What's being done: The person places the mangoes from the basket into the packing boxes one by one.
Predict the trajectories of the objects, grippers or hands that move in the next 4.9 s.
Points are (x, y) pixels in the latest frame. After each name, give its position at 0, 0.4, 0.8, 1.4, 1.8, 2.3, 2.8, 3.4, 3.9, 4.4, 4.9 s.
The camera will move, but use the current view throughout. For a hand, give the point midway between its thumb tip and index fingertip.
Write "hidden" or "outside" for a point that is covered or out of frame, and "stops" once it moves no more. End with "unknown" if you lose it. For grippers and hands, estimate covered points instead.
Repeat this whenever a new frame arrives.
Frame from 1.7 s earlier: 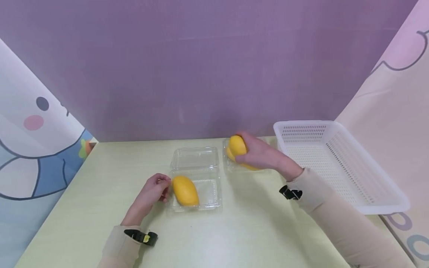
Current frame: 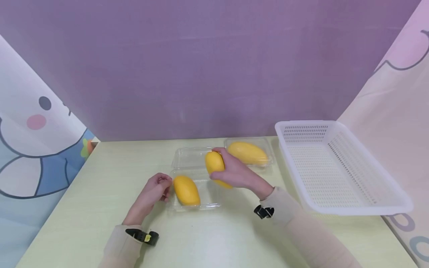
yellow mango: (218, 169) (212, 172) (206, 175) (202, 180) (202, 182) (202, 184) stops
right hand: (210, 162) (204, 166) (199, 170) (196, 177) (195, 179) (197, 181) (198, 184) (202, 169) (212, 169) (211, 173) (210, 166)

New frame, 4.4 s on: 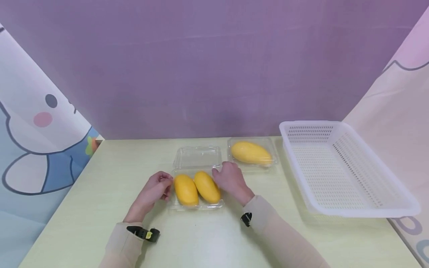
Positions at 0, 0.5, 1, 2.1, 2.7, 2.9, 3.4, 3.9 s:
right hand: (214, 172) (213, 166) (215, 158) (219, 140) (220, 148) (220, 153) (222, 166) (223, 177)

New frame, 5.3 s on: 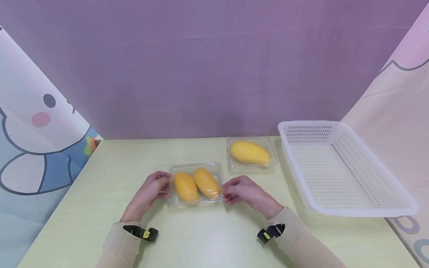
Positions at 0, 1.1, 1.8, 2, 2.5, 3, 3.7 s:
clear plastic clamshell box: (196, 185) (196, 185) (195, 183) (195, 181) (196, 177) (196, 176) hidden
right hand: (221, 192) (220, 202) (218, 199) (217, 196) (216, 192) (216, 190) unknown

